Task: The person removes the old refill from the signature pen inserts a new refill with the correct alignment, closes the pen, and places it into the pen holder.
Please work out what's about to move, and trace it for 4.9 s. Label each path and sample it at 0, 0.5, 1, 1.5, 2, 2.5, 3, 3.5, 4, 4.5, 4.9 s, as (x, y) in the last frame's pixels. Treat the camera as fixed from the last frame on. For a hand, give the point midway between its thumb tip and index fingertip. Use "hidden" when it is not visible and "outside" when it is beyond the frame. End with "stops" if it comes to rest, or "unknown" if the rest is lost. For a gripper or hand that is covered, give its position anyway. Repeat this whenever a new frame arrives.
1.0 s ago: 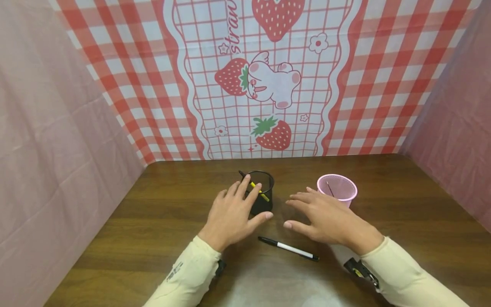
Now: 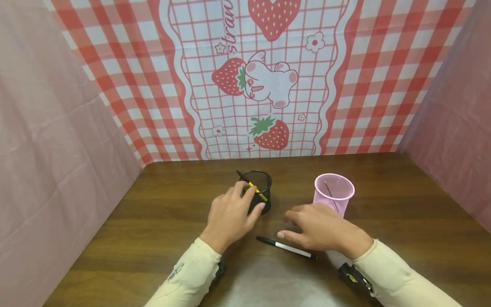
white pen barrel: (295, 250) (295, 250) (280, 245) (281, 246) (283, 243) (285, 240) (284, 231) (283, 226) (281, 224) (281, 224) (284, 222)
black pen grip section: (266, 240) (266, 240) (266, 241) (268, 241) (268, 241) (269, 237) (271, 228) (269, 222) (268, 220) stops
left hand: (264, 195) (265, 202) (265, 213) (267, 219) (269, 221) (269, 219) (269, 219) (269, 214) (272, 217) stops
right hand: (287, 229) (289, 236) (289, 240) (291, 246) (293, 246) (296, 241) (295, 232) (293, 228) (291, 227) (290, 227) (287, 226)

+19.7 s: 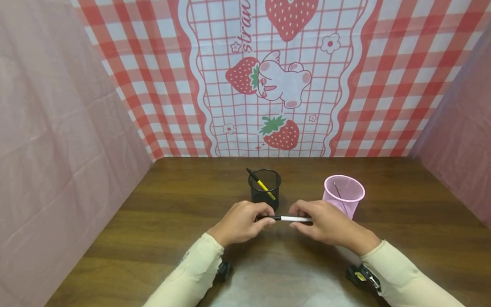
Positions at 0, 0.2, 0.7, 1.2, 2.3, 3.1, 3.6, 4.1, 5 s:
black pen grip section: (273, 217) (273, 218) (272, 215) (272, 216) (273, 215) (271, 214) (268, 212) (266, 210) (264, 208)
left hand: (278, 219) (278, 219) (278, 217) (278, 218) (278, 218) (277, 216) (274, 215) (273, 212) (270, 210)

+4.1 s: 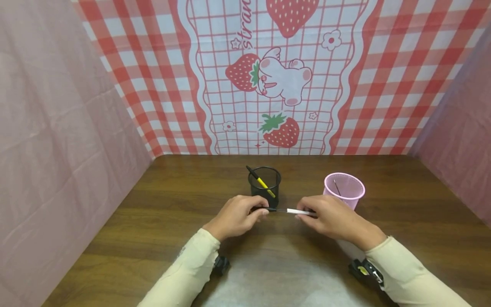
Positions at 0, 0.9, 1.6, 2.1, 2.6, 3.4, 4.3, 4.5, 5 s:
white pen barrel: (301, 212) (302, 211) (304, 210) (305, 210) (305, 211) (306, 215) (310, 220) (310, 220) (308, 223)
right hand: (301, 216) (302, 215) (305, 214) (306, 214) (307, 215) (312, 221) (316, 226) stops

